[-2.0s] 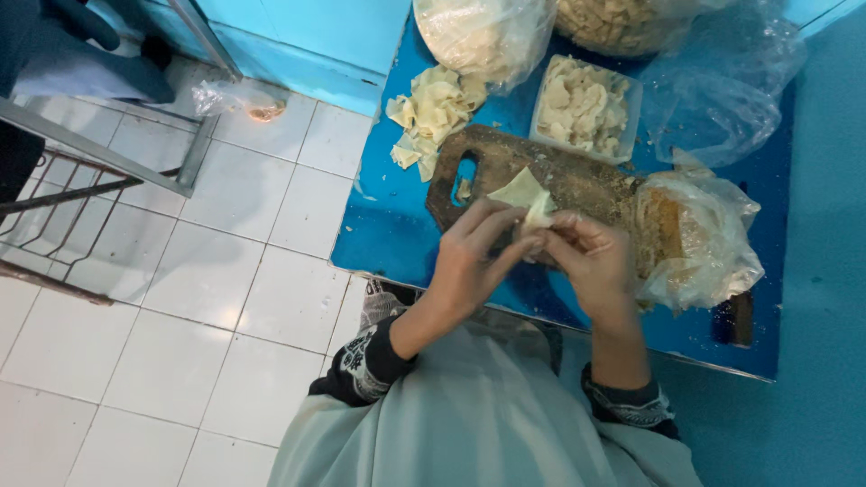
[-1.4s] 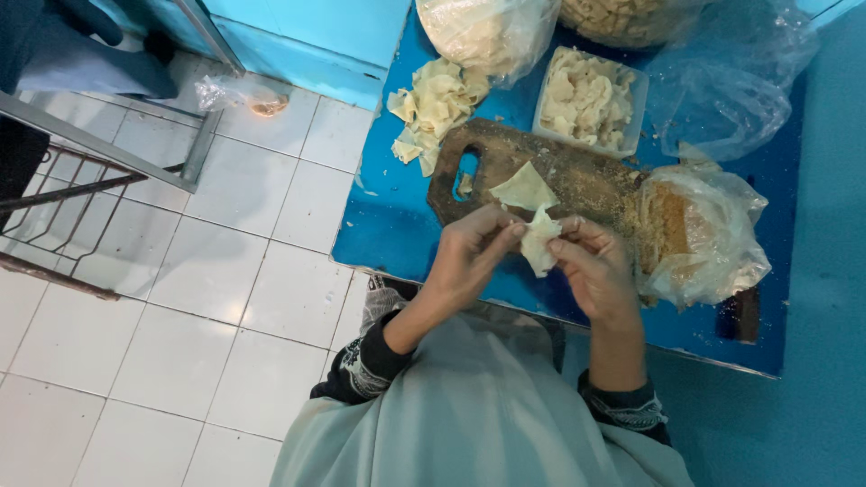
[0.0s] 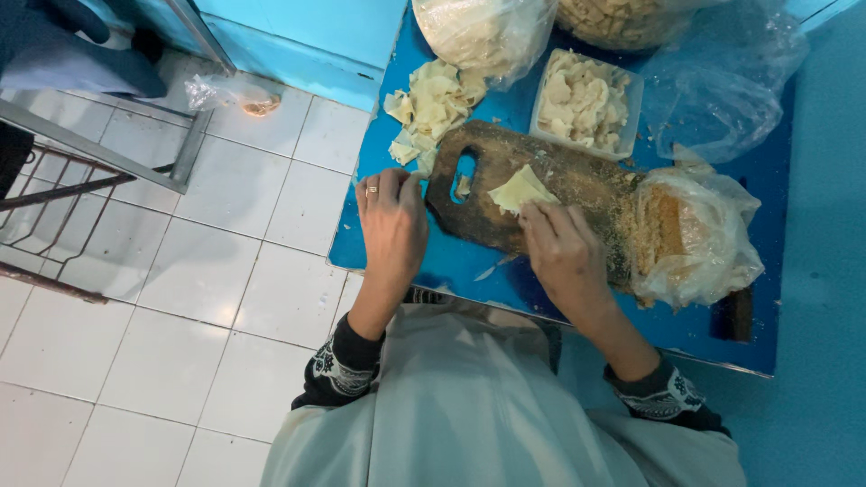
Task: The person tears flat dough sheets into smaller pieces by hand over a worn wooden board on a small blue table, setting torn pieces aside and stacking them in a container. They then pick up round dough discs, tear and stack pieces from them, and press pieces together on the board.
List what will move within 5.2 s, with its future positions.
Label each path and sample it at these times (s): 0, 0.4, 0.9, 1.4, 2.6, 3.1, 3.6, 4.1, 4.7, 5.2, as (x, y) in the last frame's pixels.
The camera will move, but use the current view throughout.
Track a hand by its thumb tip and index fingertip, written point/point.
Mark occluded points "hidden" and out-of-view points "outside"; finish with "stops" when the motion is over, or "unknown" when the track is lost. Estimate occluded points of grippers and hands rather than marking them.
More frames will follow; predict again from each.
left hand: (415, 192)/(416, 177) (409, 186)/(409, 162) (552, 264)/(537, 217) (557, 276)/(539, 226) (555, 276)/(537, 227) (552, 279)/(540, 224) (489, 210)/(480, 203) (498, 213)/(485, 204) (497, 207)/(489, 197) (508, 208)/(504, 203)
right hand: (526, 227)/(527, 208) (522, 223)/(529, 196) (586, 158)/(589, 138) (556, 199)/(551, 173) (587, 192)/(545, 165) (651, 211)/(649, 189) (658, 236)/(679, 202) (645, 249)/(674, 222) (565, 211)/(584, 194) (550, 228)/(565, 215)

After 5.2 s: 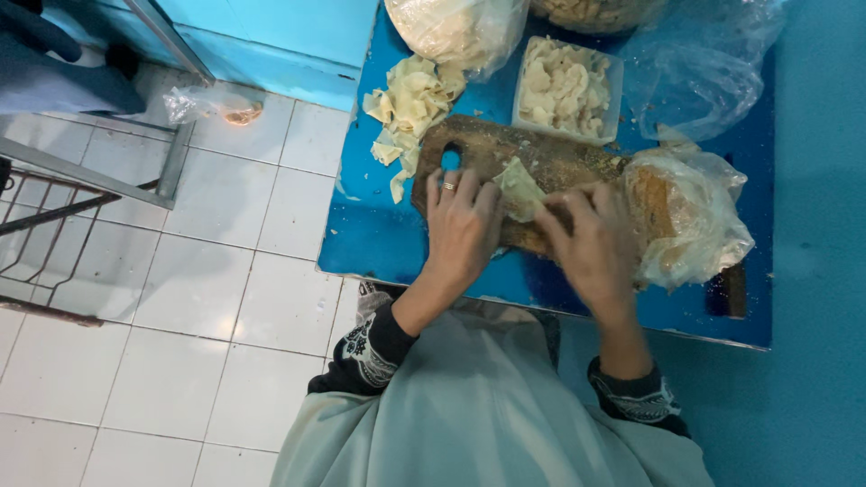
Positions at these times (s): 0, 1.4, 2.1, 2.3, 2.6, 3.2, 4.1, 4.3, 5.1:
small dough wrapper piece: (520, 193) (518, 183) (516, 182) (515, 184) (516, 182) (518, 173) stops
left hand: (498, 198)/(493, 193) (500, 196)/(497, 187) (492, 193)/(493, 185) (498, 184)/(492, 177) (499, 180)/(495, 169) (494, 185)/(495, 177) (499, 179)/(502, 160) (495, 182)/(498, 170) (490, 177)/(498, 155)
right hand: (541, 215)/(555, 201) (521, 197)/(527, 186) (526, 203)/(529, 190) (521, 187)/(531, 183) (523, 198)/(526, 188) (521, 200)/(527, 185) (521, 183)/(529, 172) stops

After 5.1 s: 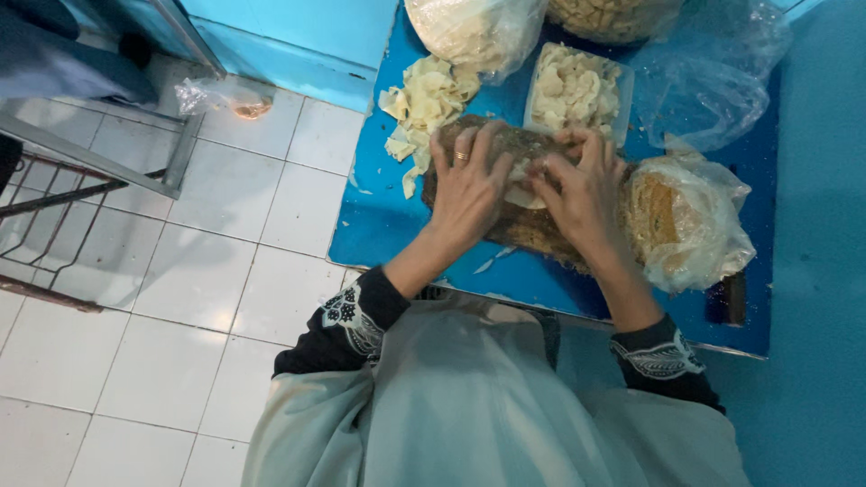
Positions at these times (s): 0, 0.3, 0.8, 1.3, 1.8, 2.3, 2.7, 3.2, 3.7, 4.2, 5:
small dough wrapper piece: (522, 176) (529, 175) (525, 183) (522, 183) (537, 196) (553, 233) (556, 251) (551, 257) (547, 253) (543, 243) (536, 219)
left hand: (501, 178)/(509, 156) (505, 176)/(509, 154) (511, 201)/(512, 191) (485, 194)/(493, 181) (496, 189)/(492, 181) (543, 233)/(543, 213) (550, 260)/(555, 244) (549, 264)/(558, 258) (546, 272)/(557, 253) (536, 253)/(542, 230) (530, 233)/(532, 210)
right hand: (530, 183)/(537, 173) (538, 180)/(551, 174) (525, 201)/(541, 182) (530, 188)/(534, 176) (549, 206)/(543, 206) (568, 236)/(563, 214) (574, 253)/(568, 224) (560, 256)/(551, 224) (552, 255)/(547, 223) (548, 256)/(578, 230) (540, 225)/(539, 203)

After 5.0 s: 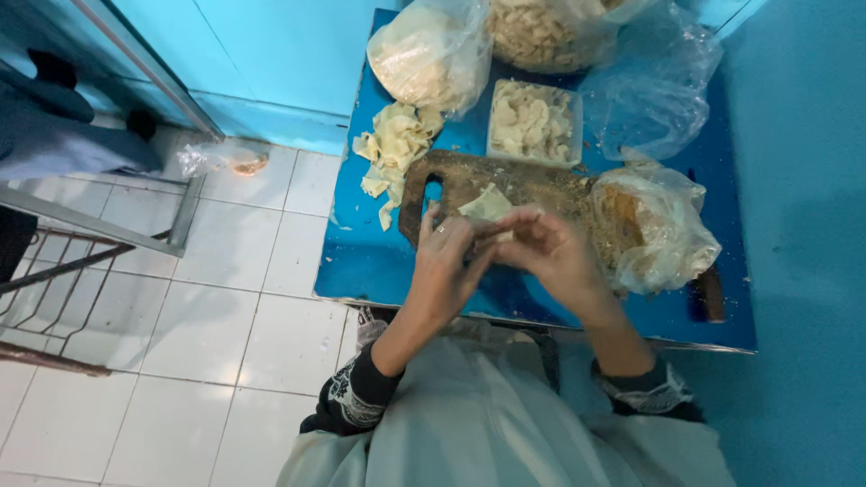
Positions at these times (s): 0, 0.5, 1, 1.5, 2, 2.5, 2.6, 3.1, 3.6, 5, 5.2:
left hand: (498, 250)/(495, 229) (463, 218)/(449, 200) (468, 216)/(461, 212) (469, 224)/(460, 214) (468, 215)/(466, 207) (467, 216)/(473, 197) (464, 217)/(475, 194) (481, 210)/(484, 187) (480, 212)/(483, 194) stops
right hand: (508, 243)/(504, 222) outside (637, 223)/(635, 195) (644, 259)/(642, 231) (580, 211)/(594, 198) (531, 214)/(525, 202) (532, 222)/(530, 215) (521, 219)/(523, 208) (510, 220)/(514, 208) (503, 215)/(517, 201) (504, 213)/(512, 203)

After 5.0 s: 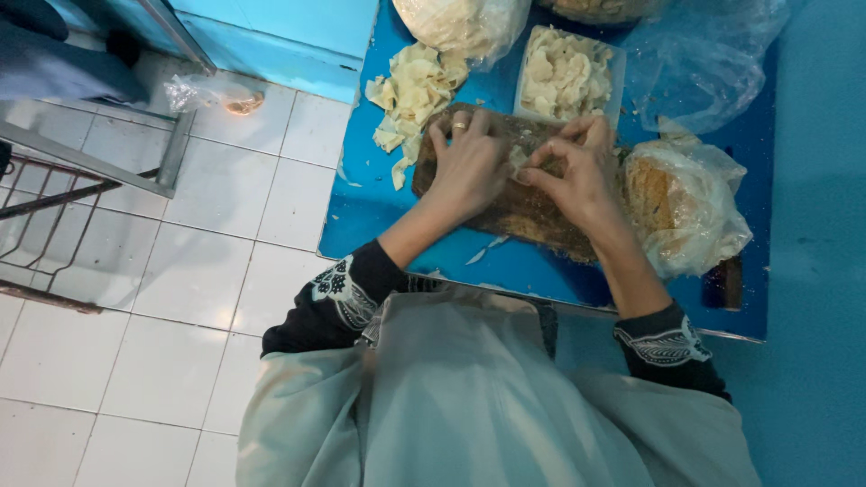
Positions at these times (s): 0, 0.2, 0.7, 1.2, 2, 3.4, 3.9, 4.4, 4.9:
triangular dough wrapper: (518, 160) (519, 161) (522, 160) (519, 161) (520, 171) (503, 211) (518, 224) (521, 219) (508, 202)
left hand: (503, 169)/(501, 159) (503, 168)/(504, 155) (499, 161)/(504, 151) (510, 165)/(508, 156) (508, 172)/(510, 161) (463, 213)/(461, 188) (494, 234)/(500, 201) (508, 226)/(503, 216) (487, 201)/(484, 201)
right hand: (523, 179)/(539, 165) (525, 177)/(536, 166) (528, 174)/(540, 166) (523, 182)/(531, 169) (522, 185)/(531, 175) (519, 213)/(524, 206) (530, 231)/(525, 226) (518, 229)/(526, 210) (504, 224)/(518, 178)

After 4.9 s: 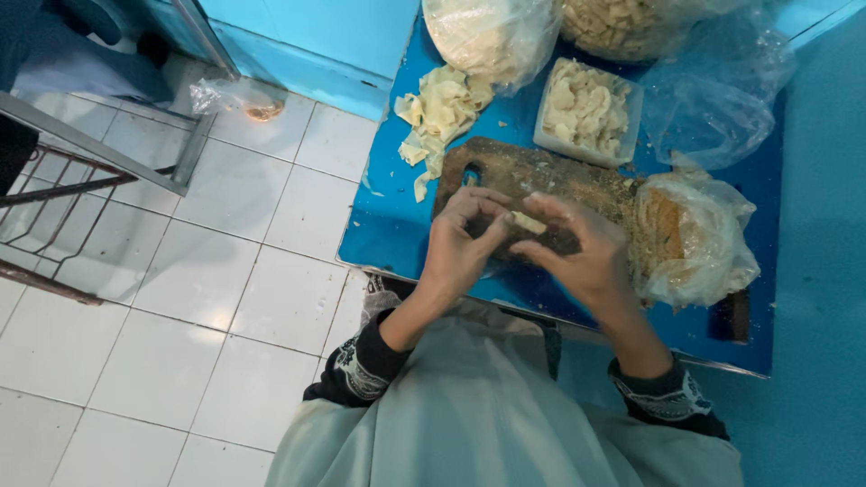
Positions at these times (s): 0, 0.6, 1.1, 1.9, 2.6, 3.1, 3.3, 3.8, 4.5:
triangular dough wrapper: (528, 222) (553, 163) hidden hidden hidden hidden hidden hidden hidden
clear plastic bag of round dough sheets: (491, 35) (491, 35) (491, 35) (491, 35) (491, 35) (491, 35) (491, 35) (491, 35) outside
left hand: (506, 219)/(502, 219) (504, 235)/(495, 201) (480, 248)/(481, 204) (478, 246)/(482, 199) (475, 243)/(480, 200) (483, 242)/(487, 203) (484, 243)/(487, 202) (458, 157)/(466, 104) outside
right hand: (522, 242)/(539, 199) (568, 176)/(563, 156) outside (775, 86)/(779, 77) (700, 273)/(732, 228) (660, 264)/(714, 222) (689, 254)/(721, 236) (680, 238)/(703, 195) (633, 253)/(626, 226)

